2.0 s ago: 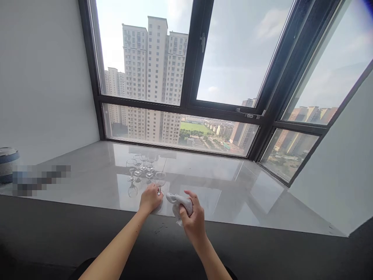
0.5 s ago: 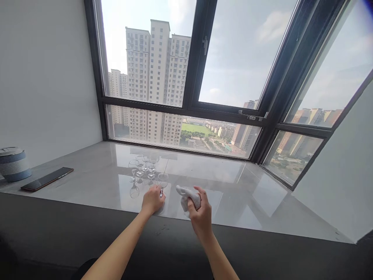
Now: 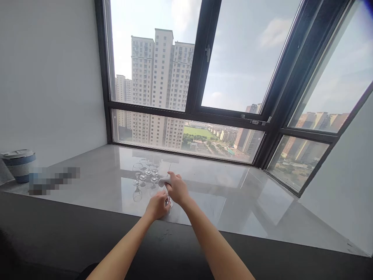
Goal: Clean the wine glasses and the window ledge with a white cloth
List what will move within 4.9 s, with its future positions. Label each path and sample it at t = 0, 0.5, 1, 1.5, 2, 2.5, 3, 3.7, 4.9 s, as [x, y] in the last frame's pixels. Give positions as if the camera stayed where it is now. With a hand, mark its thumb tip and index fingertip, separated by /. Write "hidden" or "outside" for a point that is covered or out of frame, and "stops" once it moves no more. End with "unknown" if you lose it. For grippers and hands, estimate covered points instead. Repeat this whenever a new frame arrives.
white cloth: [165, 183] [166, 189] [160, 190] [159, 189] [159, 187] [166, 172] [164, 188] [165, 190] [168, 177]
clear wine glass: [166, 193] [166, 194] [164, 195] [164, 195] [163, 192] [164, 192] [160, 188] hidden [167, 187]
left hand: [169, 202]/[168, 202] [168, 202]/[169, 198] [168, 202]/[166, 204] [168, 202]/[166, 204] [166, 200]/[165, 203] [167, 199]/[168, 200] [161, 194]/[164, 193] unknown
right hand: [168, 182]/[170, 172] [169, 185]/[167, 172] [160, 182]/[164, 171] [159, 181]/[163, 172] [157, 181]/[163, 172] [170, 166]/[174, 161] [167, 192]/[169, 180] [165, 194]/[172, 183] [171, 177]/[173, 169]

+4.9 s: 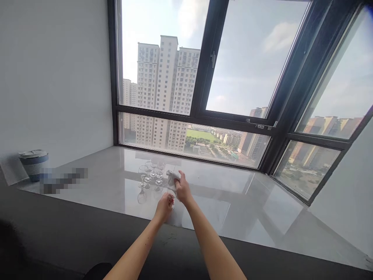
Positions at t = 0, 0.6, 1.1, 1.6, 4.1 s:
white cloth: [173, 179] [179, 201] [179, 201] [179, 201] [186, 197]
clear wine glass: [171, 189] [175, 192] [176, 180] [213, 181] [213, 180]
left hand: [171, 201]/[174, 200] [169, 196]/[170, 195] [175, 201]/[167, 186] [177, 206]/[177, 197] [145, 184]/[143, 180]
right hand: [176, 180]/[177, 172] [178, 184]/[183, 175] [172, 180]/[182, 166] [208, 174]/[217, 167] [186, 201]/[191, 188]

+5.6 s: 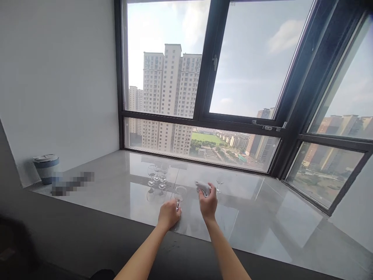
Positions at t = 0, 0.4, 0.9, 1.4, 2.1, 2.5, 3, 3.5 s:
white cloth: [203, 189] [177, 189] [175, 194] hidden hidden hidden hidden hidden
right hand: [202, 188]/[208, 182] [173, 190]/[178, 174] [168, 185]/[173, 175] stops

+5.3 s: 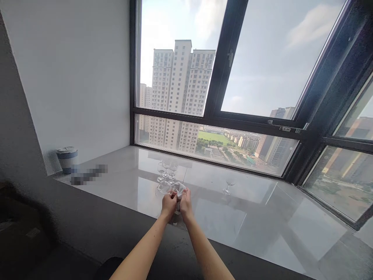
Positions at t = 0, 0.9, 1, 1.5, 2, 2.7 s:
white cloth: [180, 194] [193, 198] stops
clear wine glass: [176, 191] [180, 193] [181, 194] [220, 191] [233, 193] [235, 190]
left hand: [179, 193]/[179, 196] [184, 198]/[185, 194] stops
right hand: [185, 189]/[183, 186] [175, 197]/[181, 175] [176, 195]/[183, 175] [216, 185]/[230, 178] [229, 184]/[243, 181] [214, 188]/[222, 178]

